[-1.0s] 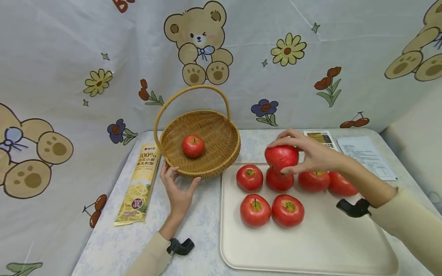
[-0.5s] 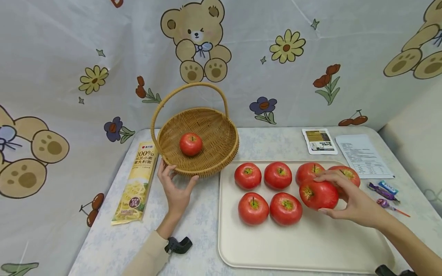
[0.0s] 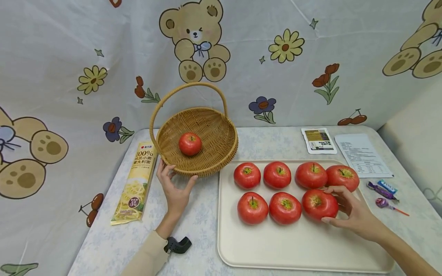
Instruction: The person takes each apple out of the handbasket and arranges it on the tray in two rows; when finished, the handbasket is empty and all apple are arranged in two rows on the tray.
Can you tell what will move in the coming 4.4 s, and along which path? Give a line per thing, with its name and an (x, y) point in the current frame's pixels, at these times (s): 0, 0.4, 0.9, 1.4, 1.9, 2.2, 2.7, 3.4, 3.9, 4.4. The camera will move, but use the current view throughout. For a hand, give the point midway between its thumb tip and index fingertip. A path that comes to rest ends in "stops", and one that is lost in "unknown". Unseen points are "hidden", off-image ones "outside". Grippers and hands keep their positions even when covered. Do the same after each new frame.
red apple: (320, 205) (320, 205) (310, 200) stops
red apple: (190, 143) (190, 143) (190, 143) (190, 143) (189, 143) (188, 143) (189, 145) (255, 129) (337, 176) (361, 210)
right hand: (328, 206) (332, 207) (328, 197) (246, 155) (191, 143) (186, 144) (187, 146) (257, 136) (338, 184) (359, 219)

